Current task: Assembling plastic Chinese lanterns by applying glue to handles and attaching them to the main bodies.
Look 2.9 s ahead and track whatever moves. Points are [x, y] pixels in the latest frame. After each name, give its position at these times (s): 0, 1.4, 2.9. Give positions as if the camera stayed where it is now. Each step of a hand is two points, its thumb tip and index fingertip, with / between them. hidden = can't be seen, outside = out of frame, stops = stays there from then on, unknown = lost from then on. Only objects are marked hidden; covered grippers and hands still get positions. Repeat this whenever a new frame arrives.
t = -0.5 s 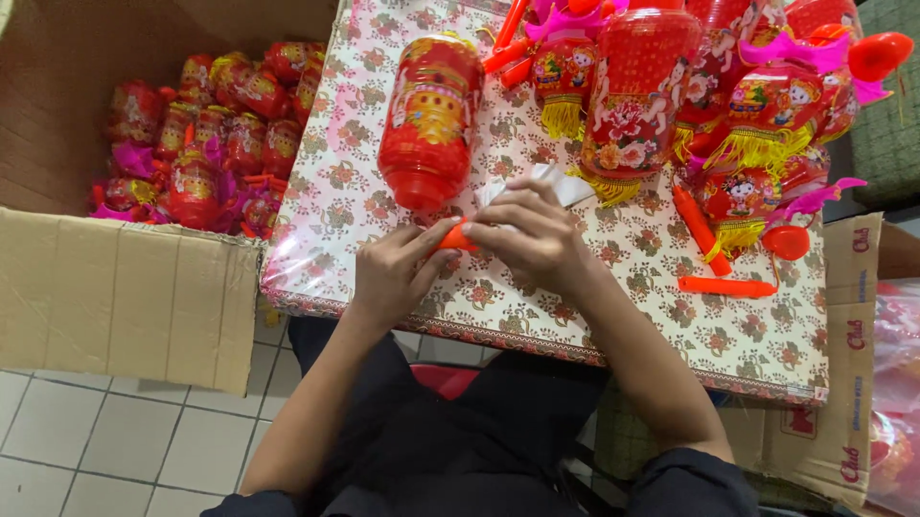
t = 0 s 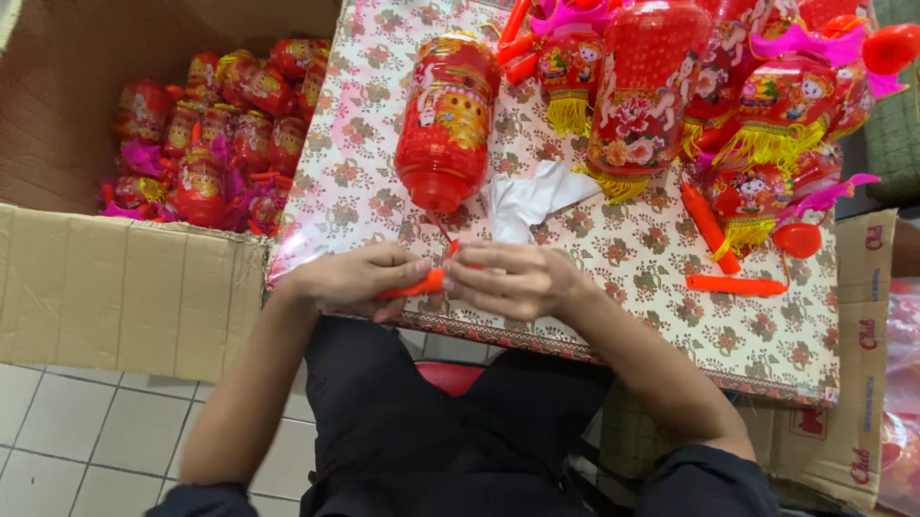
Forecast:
orange-red plastic lantern handle: [417, 284] [449, 258] [438, 260]
left hand: [427, 262]/[416, 307] [449, 273]/[446, 244] [441, 277]/[432, 249]
right hand: [448, 288]/[443, 292] [454, 272]/[458, 246] [474, 270]/[468, 248]

